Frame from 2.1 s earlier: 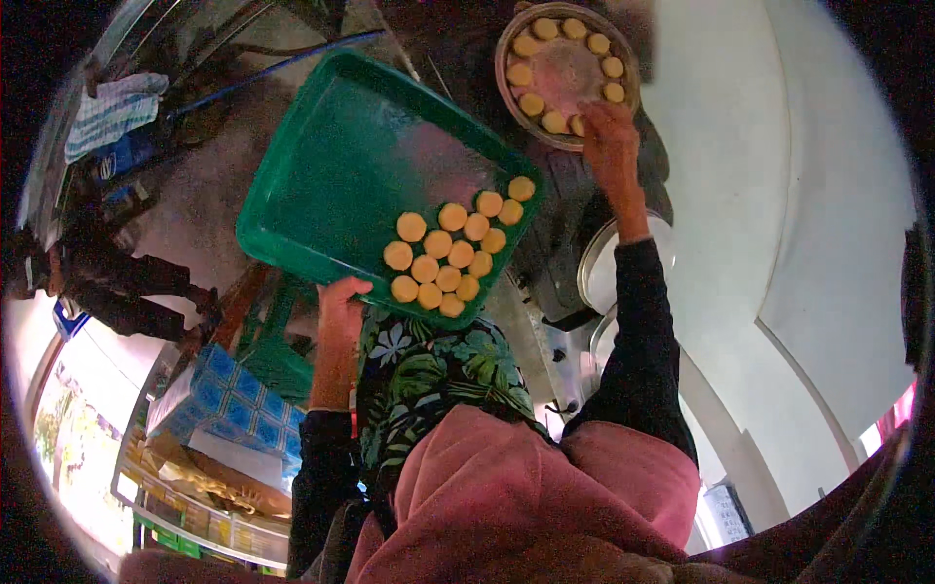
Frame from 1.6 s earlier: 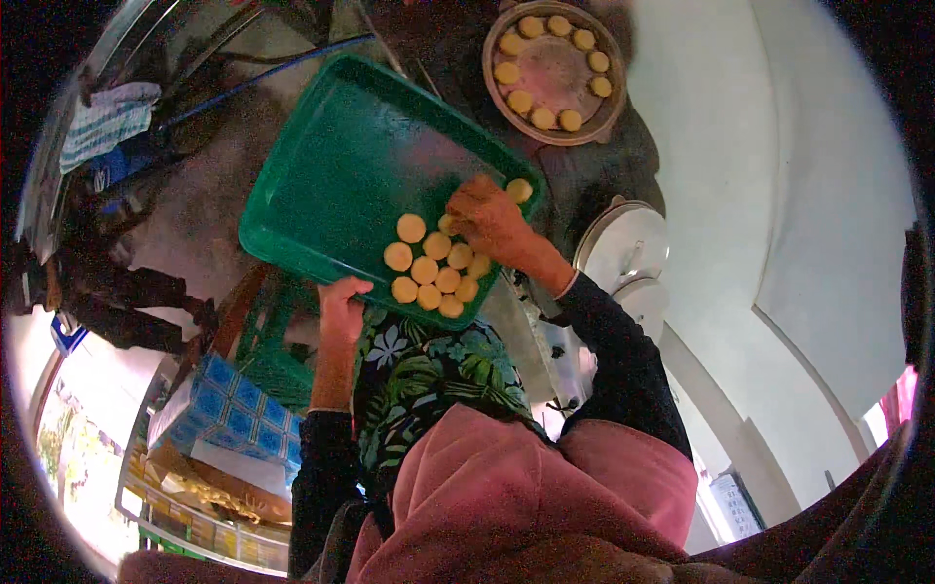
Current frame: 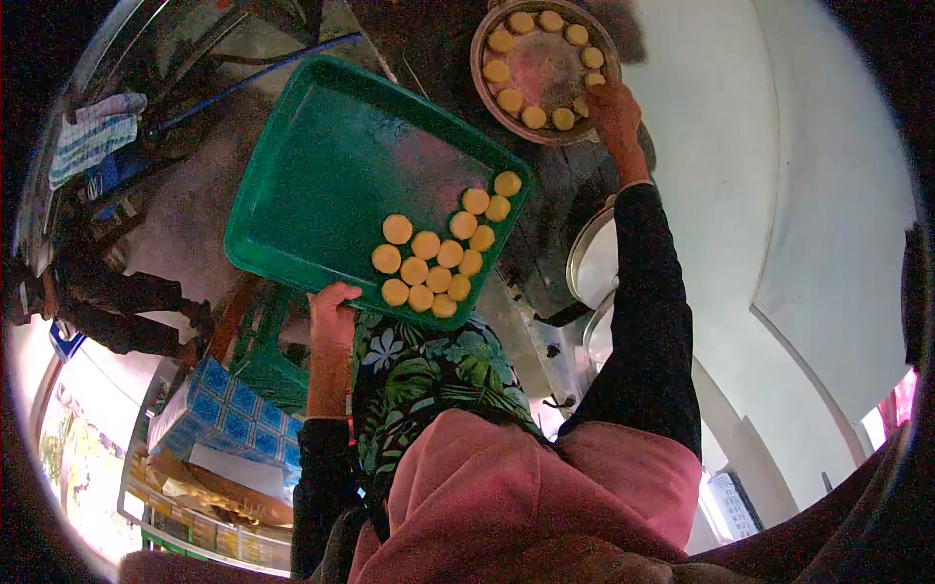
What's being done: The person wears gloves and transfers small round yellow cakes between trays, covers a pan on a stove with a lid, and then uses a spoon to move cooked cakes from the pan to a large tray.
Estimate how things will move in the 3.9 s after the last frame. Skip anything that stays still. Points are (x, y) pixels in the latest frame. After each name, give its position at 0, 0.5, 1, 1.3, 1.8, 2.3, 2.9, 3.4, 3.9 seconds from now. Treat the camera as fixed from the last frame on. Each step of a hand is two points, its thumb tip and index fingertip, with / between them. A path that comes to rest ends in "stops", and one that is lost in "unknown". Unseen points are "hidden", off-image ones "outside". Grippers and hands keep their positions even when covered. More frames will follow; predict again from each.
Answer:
small round yellow cake: (397, 229) (397, 229) (397, 229) (409, 237) (532, 89) stops
small round yellow cake: (386, 258) (386, 258) (386, 258) (386, 258) (386, 258) (386, 258) (424, 195) (521, 61) (523, 64)
left hand: (346, 295)/(349, 294) (354, 295)/(352, 296) (357, 292)/(356, 284) (357, 294)/(345, 267) (356, 293)/(344, 266) (358, 294)/(354, 280) (363, 298)/(354, 276) (352, 300)/(356, 292) (360, 291)/(357, 286)
right hand: (590, 95)/(593, 90) (585, 104)/(591, 92) (430, 221)/(416, 204) (419, 231)/(418, 215) (546, 85)/(550, 79) (461, 190)/(446, 175) (447, 182)/(447, 166) (529, 55)/(542, 50) (444, 241)/(424, 229)

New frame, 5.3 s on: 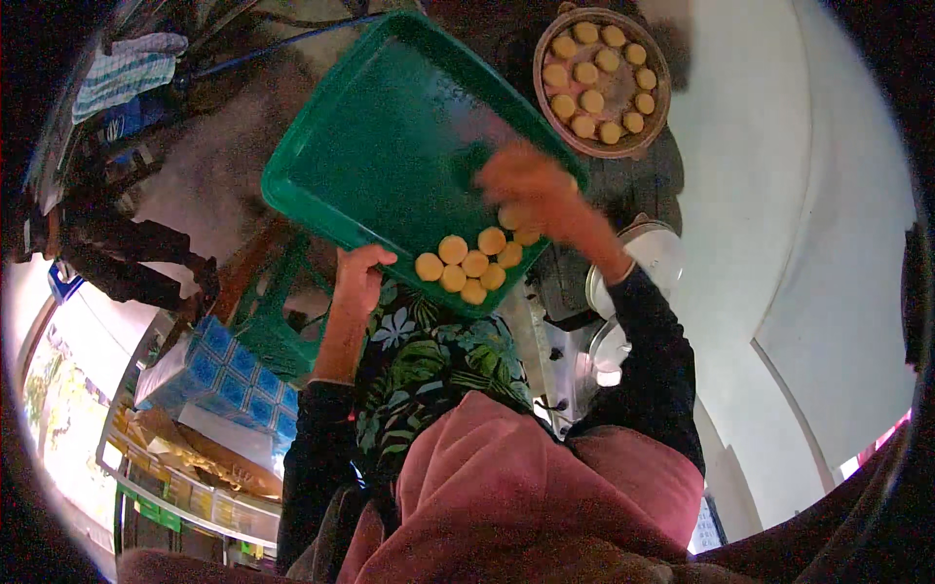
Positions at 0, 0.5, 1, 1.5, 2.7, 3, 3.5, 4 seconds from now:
small round yellow cake: (453, 250) (468, 255) (624, 83) stops
small round yellow cake: (533, 193) (533, 193) (533, 193) (533, 193) (620, 104) stops
left hand: (386, 260)/(381, 259) (393, 263)/(387, 249) (373, 258)/(369, 249) (379, 261)/(375, 256) (365, 275)/(363, 260) (374, 272)/(366, 256) (371, 269)/(371, 261) (370, 257)/(373, 258)
right hand: (511, 187)/(495, 170) (478, 253)/(475, 235) (628, 83)/(639, 88) (597, 127)/(591, 110) (620, 103)/(632, 96) (615, 107)/(623, 91) (621, 110)/(626, 89) (609, 104)/(621, 89)

